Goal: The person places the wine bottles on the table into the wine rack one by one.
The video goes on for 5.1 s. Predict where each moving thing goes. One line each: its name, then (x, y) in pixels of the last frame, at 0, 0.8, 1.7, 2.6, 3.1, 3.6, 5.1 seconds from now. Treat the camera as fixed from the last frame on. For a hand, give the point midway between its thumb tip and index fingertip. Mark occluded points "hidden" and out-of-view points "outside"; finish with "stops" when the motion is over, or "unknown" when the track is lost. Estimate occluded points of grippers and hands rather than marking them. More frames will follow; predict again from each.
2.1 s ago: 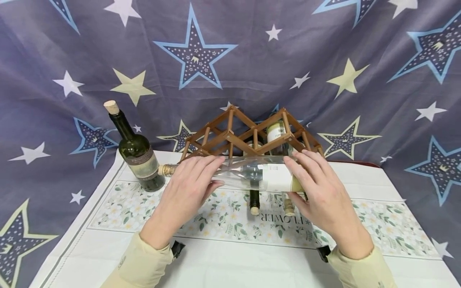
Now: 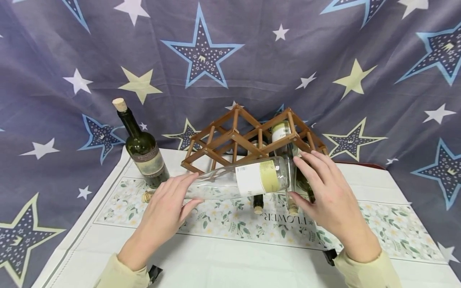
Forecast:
clear wine bottle with white and yellow label: (223, 183) (211, 187) (203, 190) (203, 189) (204, 189) (205, 188) (218, 192)
left hand: (195, 186) (186, 194) (180, 201) (181, 204) (184, 206) (186, 208) (202, 213)
right hand: (286, 176) (300, 178) (319, 183) (324, 182) (330, 185) (328, 189) (328, 191)

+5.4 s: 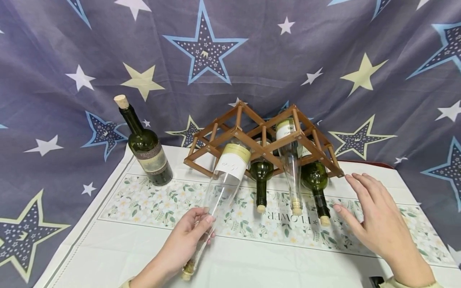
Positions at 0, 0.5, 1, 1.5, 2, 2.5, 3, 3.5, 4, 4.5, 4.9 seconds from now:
clear wine bottle with white and yellow label: (221, 190) (223, 187) (227, 181) (230, 174) (233, 167) (234, 161) (234, 158) (235, 155) (235, 153) (236, 150) (236, 149)
left hand: (207, 212) (209, 208) (213, 202) (219, 198) (222, 191) (225, 184) (226, 179) (228, 175) (230, 171) (230, 167) (230, 166)

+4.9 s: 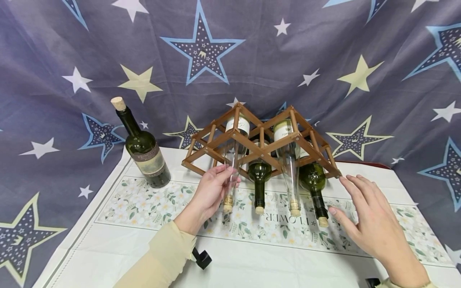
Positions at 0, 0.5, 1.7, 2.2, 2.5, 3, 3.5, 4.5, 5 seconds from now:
left hand: (228, 168) (228, 166) (213, 166) (206, 165) (204, 166) (193, 168) (174, 167) (148, 160) (141, 158)

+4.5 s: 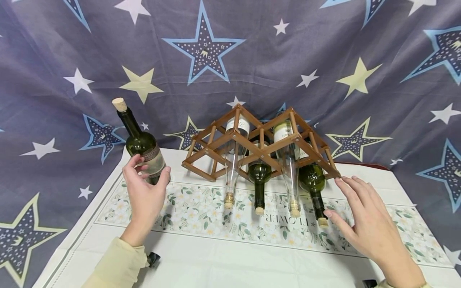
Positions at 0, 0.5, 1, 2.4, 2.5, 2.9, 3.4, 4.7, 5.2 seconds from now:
dark green wine bottle with mauve and cream label: (143, 149) (143, 149) (143, 149) (143, 149) (143, 149) (142, 148) (139, 145) (145, 136) (148, 134)
left hand: (149, 161) (142, 159) (139, 155) (141, 152) (141, 152) (140, 150) (139, 147) (149, 139) (154, 136)

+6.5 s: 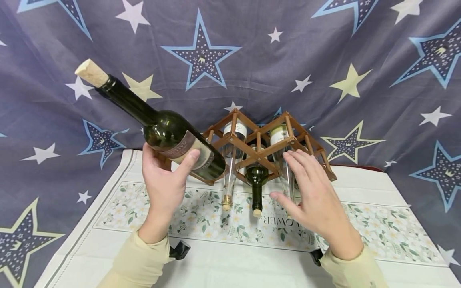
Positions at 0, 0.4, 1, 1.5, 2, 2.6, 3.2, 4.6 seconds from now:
dark green wine bottle with mauve and cream label: (171, 136) (181, 138) (191, 142) (200, 149) (212, 157) (219, 162) (222, 162) (241, 151)
left hand: (177, 141) (187, 142) (198, 147) (207, 152) (217, 157) (226, 163) (231, 164) (215, 159)
right hand: (271, 173) (265, 174) (254, 176) (248, 176) (248, 176) (252, 178) (257, 175) (274, 165)

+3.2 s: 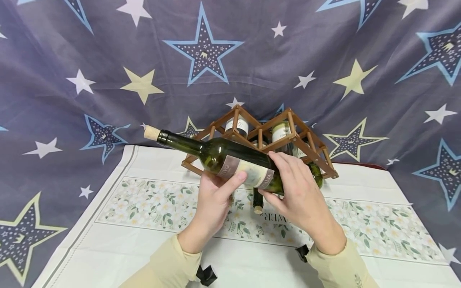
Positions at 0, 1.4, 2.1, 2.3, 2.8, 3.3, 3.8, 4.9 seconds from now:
dark green wine bottle with mauve and cream label: (223, 158) (243, 148) (249, 147) (250, 148) (249, 151) (247, 155) (243, 159) (245, 163)
left hand: (233, 161) (216, 156) (203, 150) (201, 148) (206, 149) (211, 151) (213, 153) (217, 157)
right hand: (259, 172) (277, 162) (283, 160) (283, 161) (282, 161) (281, 163) stops

